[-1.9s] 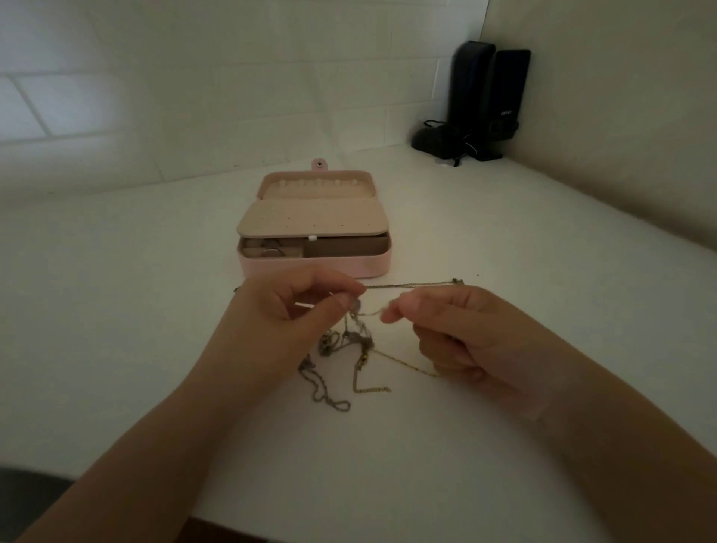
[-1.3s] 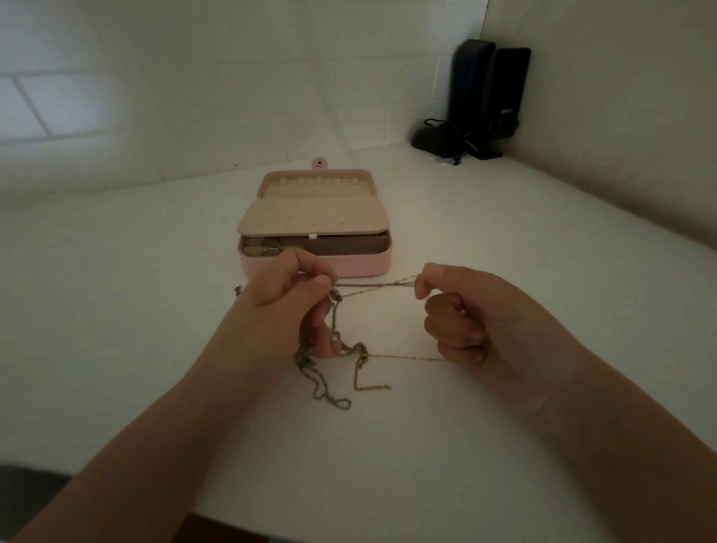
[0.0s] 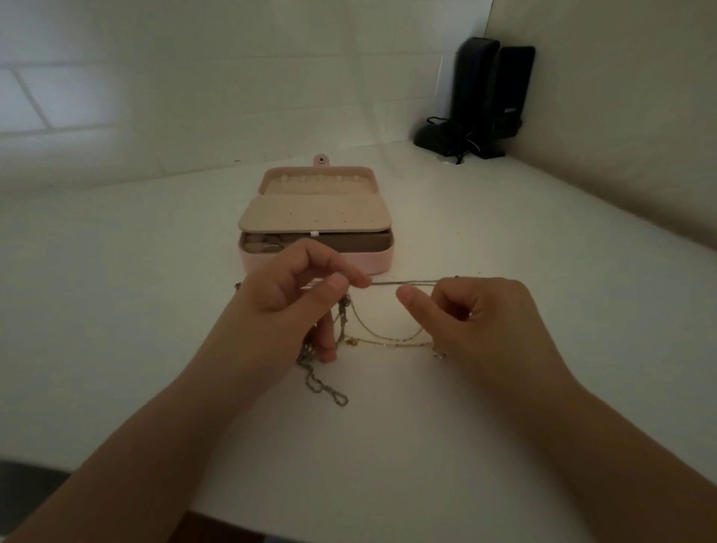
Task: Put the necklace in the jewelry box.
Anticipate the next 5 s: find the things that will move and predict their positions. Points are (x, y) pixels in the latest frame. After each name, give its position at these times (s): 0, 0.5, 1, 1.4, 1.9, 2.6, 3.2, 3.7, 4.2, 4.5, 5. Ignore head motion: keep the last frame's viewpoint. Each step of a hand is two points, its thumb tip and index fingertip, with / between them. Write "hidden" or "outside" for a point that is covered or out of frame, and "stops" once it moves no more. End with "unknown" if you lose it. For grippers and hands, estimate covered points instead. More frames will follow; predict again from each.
gold necklace with pearl beads: (398, 344) (380, 351) (411, 351) (411, 350) (409, 352) (406, 352) (408, 350) (401, 352) (414, 350) (386, 354) (413, 351)
tangled bunch of silver necklaces: (325, 349) (335, 352) (326, 361) (329, 354) (364, 366) (330, 354) (338, 365) (340, 362) (337, 361) (332, 359) (332, 387)
left hand: (356, 275)/(362, 284) (366, 282)/(366, 286) (353, 295)/(363, 303) (362, 298)/(362, 312) (391, 346)/(401, 346) (367, 288)/(366, 302) (385, 325)/(383, 332) (385, 320)/(381, 333) (386, 314)/(378, 338) (382, 316)/(381, 329) (385, 339)/(379, 340)
right hand: (400, 292)/(436, 332) (374, 330)/(376, 340) (414, 290)/(418, 309) (428, 286)/(428, 303) (384, 307)/(383, 324) (384, 307)/(386, 323) (394, 303)/(392, 327) (382, 301)/(375, 317) (399, 299)/(385, 290) (381, 339)/(358, 343) (387, 317)/(376, 327)

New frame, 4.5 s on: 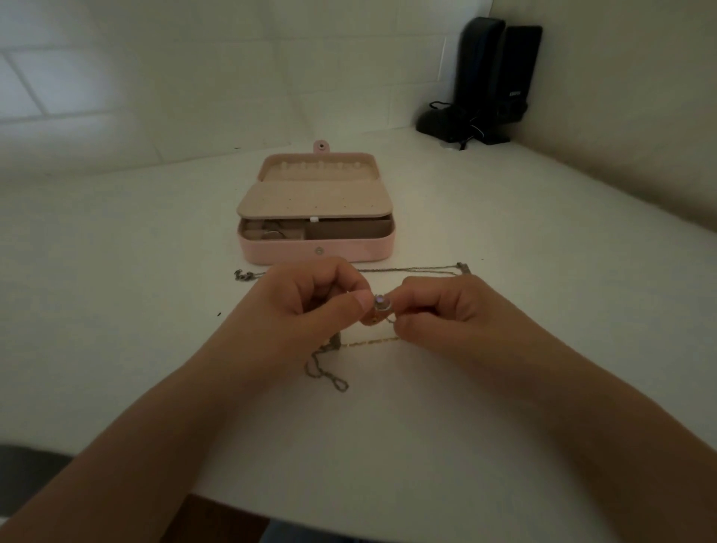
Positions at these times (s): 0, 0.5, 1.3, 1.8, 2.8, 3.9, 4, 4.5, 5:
gold necklace with pearl beads: (387, 339) (414, 335) (414, 336) (403, 335) (389, 335) (444, 278) (436, 284) (459, 328) (436, 332)
tangled bunch of silver necklaces: (332, 344) (331, 371) (319, 335) (323, 336) (320, 337) (317, 331) (317, 332) (352, 343) (323, 354)
left hand: (383, 301)/(381, 313) (385, 324)/(379, 325) (348, 262)/(350, 283) (342, 255)/(351, 266) (327, 255)/(339, 268) (316, 257)/(327, 270) (321, 260)/(330, 275) (372, 316)/(369, 336) (394, 319)/(405, 327)
right hand: (382, 324)/(357, 328) (387, 301)/(376, 312) (414, 262)/(401, 273) (352, 352)/(349, 335) (364, 346)/(365, 326) (455, 239)/(438, 224) (451, 247)/(428, 229) (453, 248)/(439, 235) (413, 281)/(399, 274)

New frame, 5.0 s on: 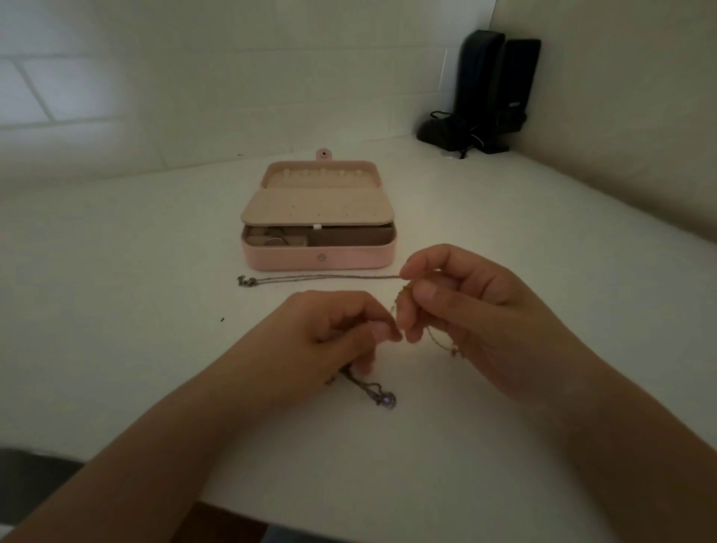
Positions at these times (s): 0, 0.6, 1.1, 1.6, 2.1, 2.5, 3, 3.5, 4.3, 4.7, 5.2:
gold necklace with pearl beads: (437, 339) (468, 257) (436, 252) (427, 250) (390, 289) (383, 293) (379, 297) stops
tangled bunch of silver necklaces: (358, 383) (358, 383) (358, 383) (358, 383) (358, 383) (358, 383) (358, 383) (345, 373) (378, 358) (370, 346) (372, 355)
left hand: (396, 326)/(406, 334) (347, 271)/(361, 294) (410, 319)/(415, 347) (329, 255)/(332, 269) (304, 266)/(315, 256) (305, 281)/(310, 277) (342, 317)/(362, 320) (381, 350)/(383, 332) (368, 326)/(368, 321) (364, 314)/(367, 319) (381, 318)/(382, 313)
right hand: (414, 289)/(402, 282) (502, 220)/(455, 181) (472, 204)/(418, 189) (497, 217)/(470, 201) (457, 279)/(447, 266) (459, 277)/(446, 270) (402, 305)/(399, 295) (397, 329)/(392, 331) (434, 301)/(436, 298) (446, 291)/(444, 286) (381, 351)/(374, 347)

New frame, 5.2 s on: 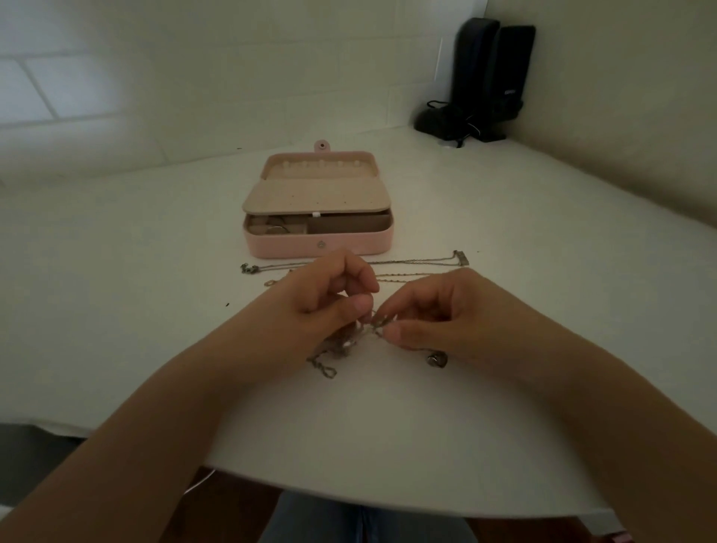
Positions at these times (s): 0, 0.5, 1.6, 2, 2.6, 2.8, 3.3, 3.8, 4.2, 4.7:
tangled bunch of silver necklaces: (370, 333) (395, 320) (393, 311) (391, 328) (391, 332) (390, 317) (390, 329) (398, 311) (404, 325) (379, 324)
left hand: (378, 297)/(379, 293) (392, 328)/(394, 317) (373, 306)/(386, 309) (387, 313)/(389, 311) (386, 316)/(382, 316) (377, 295)/(371, 306) (352, 259)/(353, 277) (369, 279)/(372, 287) (395, 312)/(407, 292) (373, 286)/(377, 298)
right hand: (378, 329)/(372, 325) (393, 286)/(388, 300) (395, 289)/(394, 294) (390, 316)/(383, 314) (384, 320)/(379, 319) (390, 300)/(377, 293) (377, 309)/(384, 311) (410, 272)/(385, 288) (402, 290)/(376, 295) (380, 318)/(373, 301)

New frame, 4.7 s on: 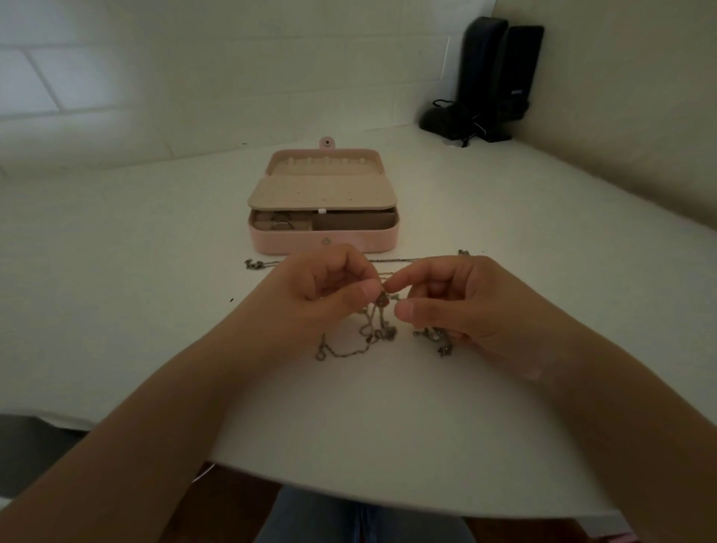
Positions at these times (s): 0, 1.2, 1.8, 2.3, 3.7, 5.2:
tangled bunch of silver necklaces: (387, 321) (395, 319) (387, 317) (385, 327) (396, 305) (452, 274)
left hand: (380, 284)/(383, 295) (382, 296)/(388, 313) (368, 294)/(375, 292) (366, 286)/(370, 284) (378, 284)/(369, 289) (328, 252)/(332, 260)
right hand: (387, 316)/(379, 298) (404, 286)/(402, 298) (404, 289)/(399, 294) (379, 304)/(394, 306) (439, 284)/(431, 274) (488, 210)/(461, 225)

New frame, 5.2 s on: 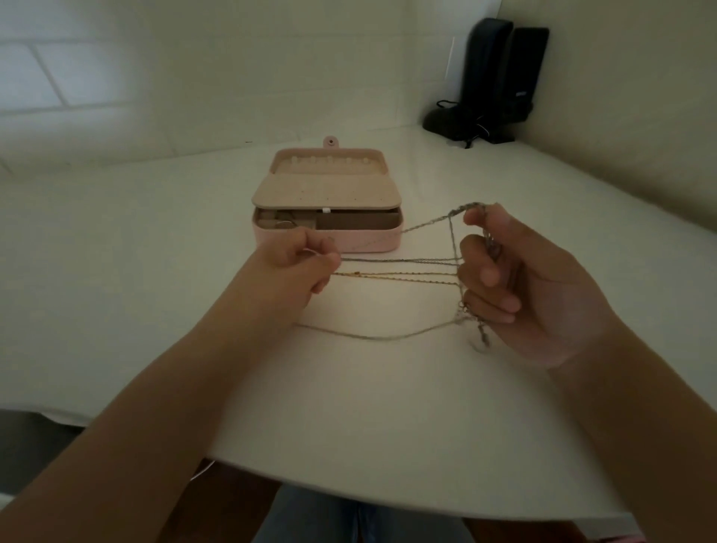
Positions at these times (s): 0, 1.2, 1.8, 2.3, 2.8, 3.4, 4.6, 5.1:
tangled bunch of silver necklaces: (457, 274) (443, 275) (440, 285) (466, 277) (467, 298) (470, 269) (472, 269) (458, 286)
left hand: (332, 251)/(336, 260) (397, 298)/(400, 310) (259, 212)/(257, 226) (267, 226)/(270, 250) (376, 270)/(393, 228) (419, 273)/(453, 279) (411, 256)/(419, 276) (425, 272)/(441, 263)
right hand: (496, 211)/(467, 225) (482, 226)/(446, 198) (464, 248)/(455, 263) (513, 223)/(507, 240) (500, 220)/(494, 241) (513, 205)/(506, 220) (505, 205)/(492, 225) (483, 217)/(471, 241)

